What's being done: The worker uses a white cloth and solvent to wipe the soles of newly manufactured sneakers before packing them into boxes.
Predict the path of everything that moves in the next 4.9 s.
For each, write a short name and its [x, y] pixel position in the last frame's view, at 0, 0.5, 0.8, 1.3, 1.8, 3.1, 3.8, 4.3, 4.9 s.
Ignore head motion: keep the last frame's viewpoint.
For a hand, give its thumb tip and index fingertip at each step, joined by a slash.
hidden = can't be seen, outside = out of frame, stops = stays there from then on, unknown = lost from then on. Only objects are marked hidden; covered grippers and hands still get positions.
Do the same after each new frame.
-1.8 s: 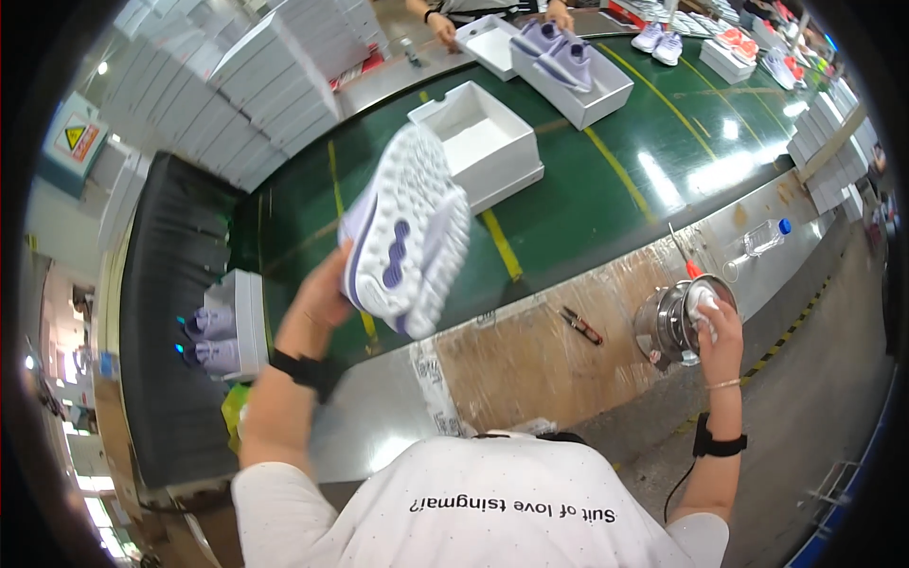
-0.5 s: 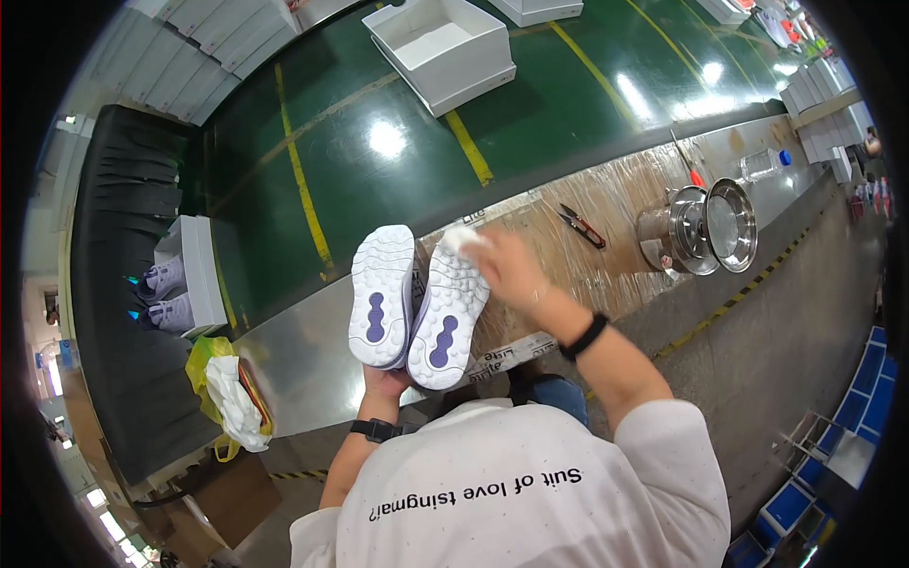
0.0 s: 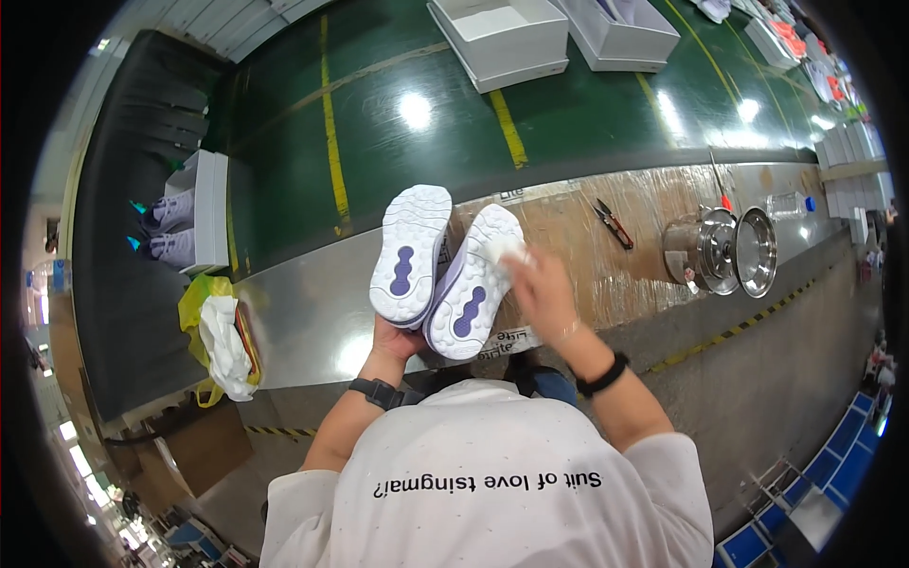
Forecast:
white cloth: [507, 251] [496, 230] [413, 276] [385, 230] [390, 195] [549, 235] [566, 223] [566, 221] [750, 223]
pair of lavender sneakers: [443, 270] [461, 264] [457, 260] [470, 282] [462, 279] [322, 81] [372, 43] stops
pair of lavender sneakers: [618, 9] [618, 9] [618, 9] [618, 9] [618, 9] [618, 9] [618, 9] outside [604, 119]
left hand: [396, 276]/[426, 265] [399, 274]/[429, 264] [397, 280]/[434, 272] [401, 286]/[442, 281] [403, 291]/[434, 289] [336, 81]/[299, 102] [497, 2]/outside [529, 7]/outside [475, 108]/[477, 117]
right hand: [522, 283]/[506, 265] [516, 261]/[496, 239] [448, 280]/[421, 269] [412, 237]/[393, 235] [421, 205]/[402, 202] [565, 254]/[558, 238] [575, 241]/[570, 225] [576, 244]/[573, 225] [741, 263]/[753, 241]

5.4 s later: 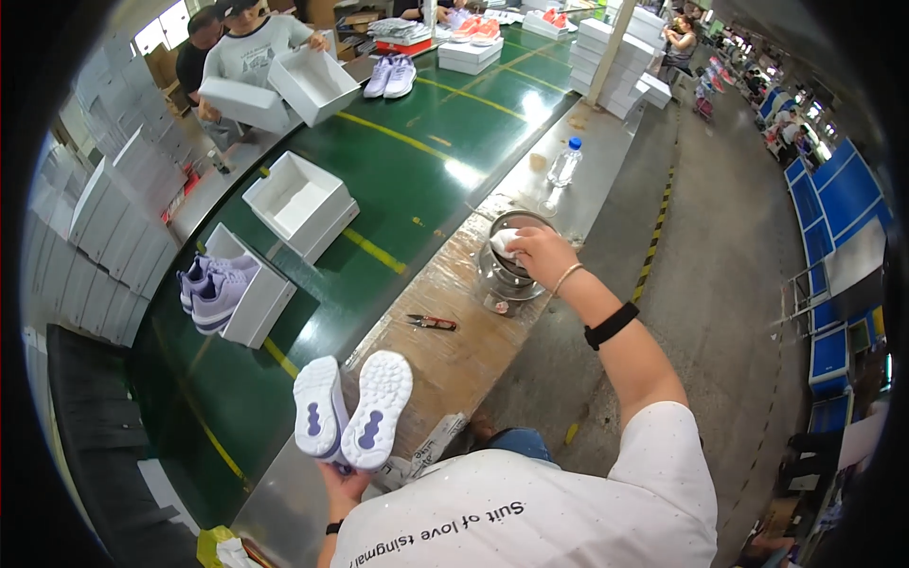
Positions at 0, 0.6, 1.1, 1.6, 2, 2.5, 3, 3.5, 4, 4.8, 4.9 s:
white cloth: [506, 243] [375, 399] [347, 417] [378, 427] [356, 470] [371, 378] [303, 382] [304, 369] [300, 374] [350, 357] [350, 358]
pair of lavender sneakers: [351, 409] [353, 418] [352, 429] [352, 422] [354, 410] [359, 418] [369, 427] [367, 431] [357, 439] [214, 251] [240, 252]
left hand: [327, 448]/[340, 428] [321, 451]/[348, 432] [320, 461]/[346, 442] [321, 457]/[345, 436] [321, 453]/[344, 429] [324, 455]/[346, 434] [334, 464]/[354, 447] [337, 469]/[354, 454] [323, 470]/[341, 456] [224, 288]/[206, 272] [233, 286]/[223, 267]
right hand: [519, 256]/[508, 252] [410, 407]/[388, 405] [367, 415]/[346, 413] [409, 422]/[386, 421] [391, 476]/[367, 476] [403, 391]/[373, 388] [323, 388]/[304, 390] [316, 374]/[307, 378] [323, 379]/[309, 382] [373, 364]/[355, 357] [373, 366]/[354, 359]

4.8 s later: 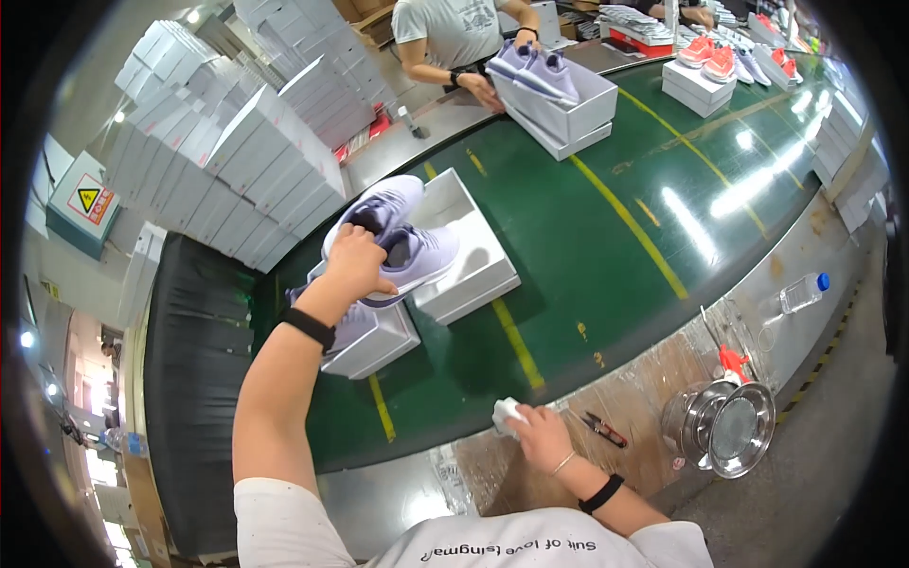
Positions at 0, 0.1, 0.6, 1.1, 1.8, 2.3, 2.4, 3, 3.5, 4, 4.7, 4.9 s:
white cloth: [507, 415] [506, 415] [510, 409] [512, 417] [522, 425] [550, 425] [549, 428] [553, 427] [505, 455] [504, 462] [562, 453] [562, 462]
pair of lavender sneakers: [391, 239] [423, 240] [346, 287] stops
white shoebox: [555, 108] [555, 108] [555, 108] [555, 108] [555, 108] [555, 108] [555, 108] [555, 108] [555, 108] [555, 108] [555, 108] [497, 217]
left hand: [391, 297]/[373, 268] [404, 286]/[397, 258] [431, 416]/[426, 395] [466, 509]/[452, 487] stops
right hand: [527, 431]/[512, 417] [525, 434]/[510, 420] [528, 424]/[514, 414] [518, 408]/[510, 400] [526, 414]/[514, 415] [558, 415]/[544, 421] [558, 418]/[543, 424] [563, 417]/[548, 419] [513, 452]/[505, 444] [509, 460]/[502, 450] [568, 457]/[570, 440] [569, 466]/[573, 449]

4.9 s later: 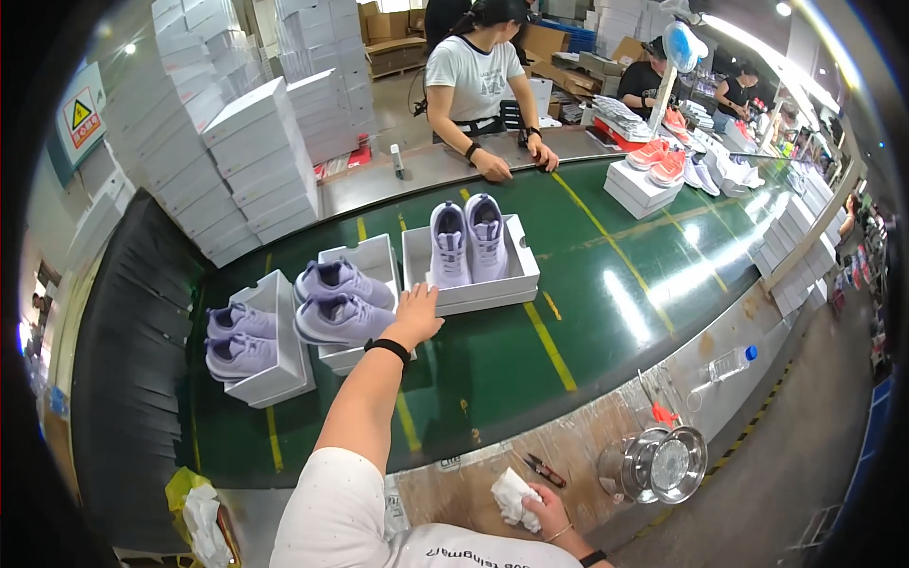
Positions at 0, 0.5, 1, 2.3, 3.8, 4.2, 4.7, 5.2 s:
white cloth: [514, 498] [515, 497] [515, 496] [517, 483] [683, 436] [681, 435] [432, 531] [420, 506]
pair of lavender sneakers: [467, 241] [478, 258] [480, 265] [445, 406] [414, 524] [426, 545] [424, 522] [419, 519]
white shoebox: [470, 270] [480, 290] [424, 297] stops
left hand: [439, 322]/[436, 290] [446, 275]/[453, 264] [460, 250]/[468, 244] [361, 380]/[364, 367] [379, 546]/[371, 526] [382, 509]/[390, 502] [367, 511]/[400, 502] [366, 515]/[394, 506]
right hand: [523, 501]/[523, 487] [523, 500]/[523, 487] [525, 502]/[523, 490] [526, 483]/[522, 474] [677, 445]/[677, 432] [680, 448]/[680, 434] [466, 536]/[454, 525] [448, 511]/[430, 504]

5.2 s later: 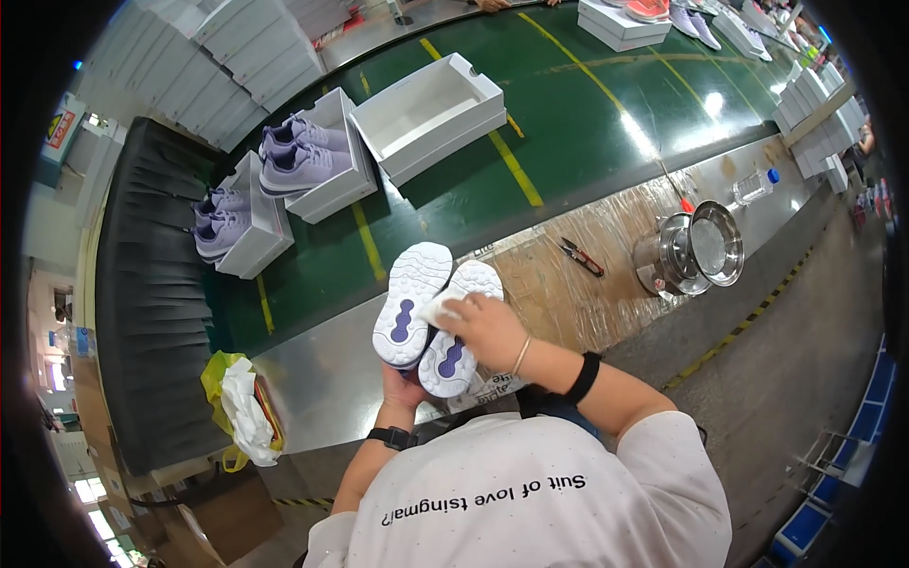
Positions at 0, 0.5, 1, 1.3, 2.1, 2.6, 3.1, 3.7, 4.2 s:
white cloth: [439, 311] [464, 329] [475, 275] [408, 352] [398, 254] [431, 268] [465, 282] [492, 310] [495, 326]
pair of lavender sneakers: [435, 315] [445, 306] [450, 302] [449, 302] hidden hidden hidden [338, 259] [271, 148]
left hand: [385, 336]/[415, 324] [392, 323]/[424, 312] [394, 323]/[428, 310] [397, 329]/[430, 318] unknown
right hand: [469, 315]/[450, 307] [498, 342]/[476, 332] [496, 303]/[473, 289] [449, 350]/[414, 343] [411, 258]/[402, 255] [354, 321]/[339, 316] [467, 279]/[469, 261] [496, 310]/[497, 294] [503, 325]/[502, 310]

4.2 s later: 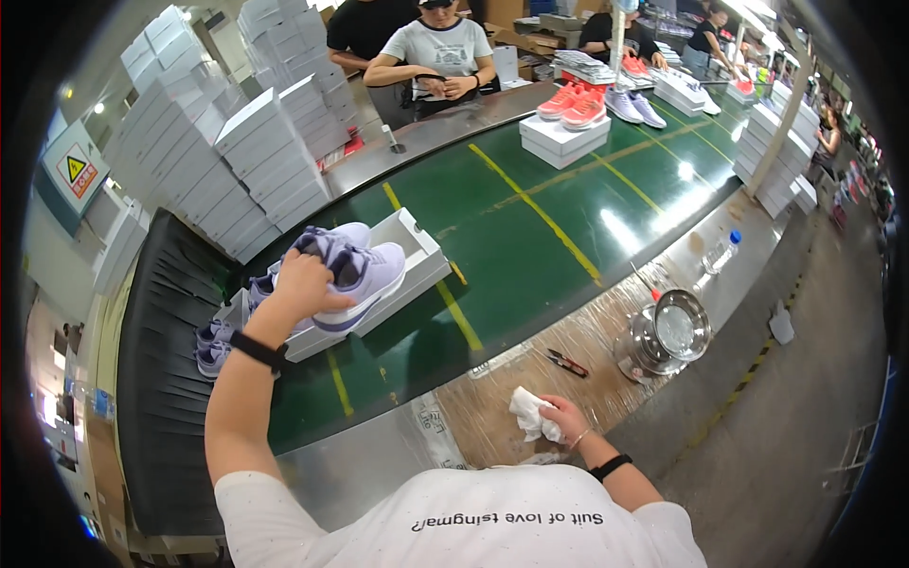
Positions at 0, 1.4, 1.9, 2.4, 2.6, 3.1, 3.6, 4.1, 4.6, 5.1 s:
white cloth: [533, 415] [543, 411] [543, 409] [639, 297] [689, 287] [700, 318] stops
left hand: [351, 305]/[326, 287] [372, 330]/[367, 331] [394, 355]/[380, 349] [429, 413]/[410, 397] [434, 410]/[414, 393] [446, 415]/[426, 396] [477, 448]/[462, 420] [374, 428]/[350, 444] [380, 437]/[352, 456] unknown
right hand: [541, 411]/[538, 400] [549, 406]/[548, 397] [549, 404]/[547, 396] [645, 316]/[654, 295] [693, 303]/[702, 284] [559, 393]/[558, 381] [545, 418]/[541, 395] [536, 393]/[532, 369] [546, 406]/[540, 379] unknown

